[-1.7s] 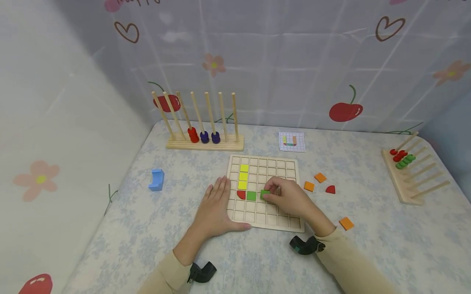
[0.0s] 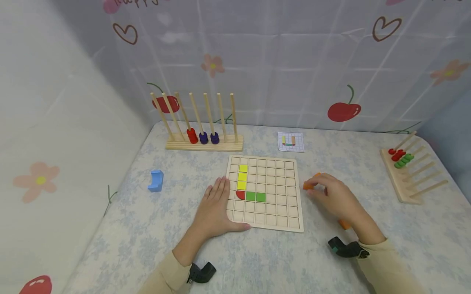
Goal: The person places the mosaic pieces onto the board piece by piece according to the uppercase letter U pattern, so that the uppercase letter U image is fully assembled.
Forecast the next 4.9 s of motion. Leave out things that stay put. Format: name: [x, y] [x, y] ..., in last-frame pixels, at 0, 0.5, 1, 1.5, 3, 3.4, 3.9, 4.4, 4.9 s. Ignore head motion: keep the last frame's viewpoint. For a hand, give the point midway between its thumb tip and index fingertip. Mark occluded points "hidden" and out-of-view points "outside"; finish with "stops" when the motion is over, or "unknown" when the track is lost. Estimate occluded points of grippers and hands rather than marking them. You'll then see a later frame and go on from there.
red quarter-circle tile: [330, 189] [330, 189] [331, 190] [329, 192] [285, 192] [273, 194] [271, 195] stops
right hand: [308, 189] [327, 189] [329, 193] [330, 193] [286, 196] [272, 198] [270, 198] [269, 200] [276, 193]

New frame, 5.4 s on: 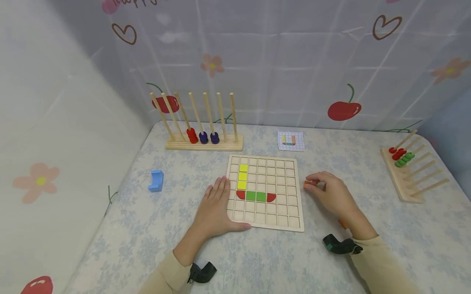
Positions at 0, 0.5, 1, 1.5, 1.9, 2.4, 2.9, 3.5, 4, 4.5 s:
orange square tile: [308, 186] [308, 185] [308, 185] [308, 186] [309, 186] [284, 186] [272, 187] stops
right hand: [307, 183] [311, 185] [310, 187] [309, 187] [308, 188] [285, 187] [272, 187] [271, 188] [271, 189] [293, 175]

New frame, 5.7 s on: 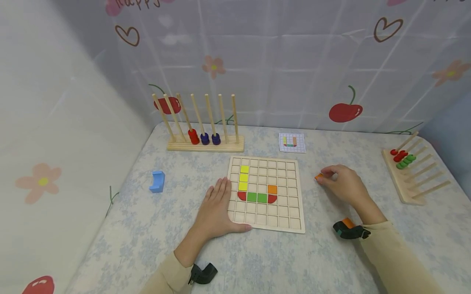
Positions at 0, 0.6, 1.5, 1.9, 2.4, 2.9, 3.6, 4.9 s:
orange square tile: [319, 177] [320, 177] [283, 176] [273, 178] stops
right hand: [321, 177] [321, 179] [283, 176] [273, 177] [272, 180] [294, 185] [340, 211] [340, 220]

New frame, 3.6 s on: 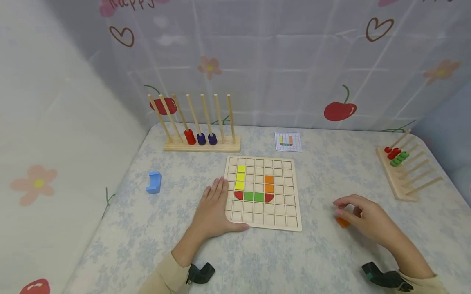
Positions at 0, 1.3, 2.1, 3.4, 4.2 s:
orange square tile: [343, 221] [339, 218] [334, 209] [283, 172] [269, 171]
right hand: [336, 208] [336, 217] [333, 207] [284, 171] [269, 169]

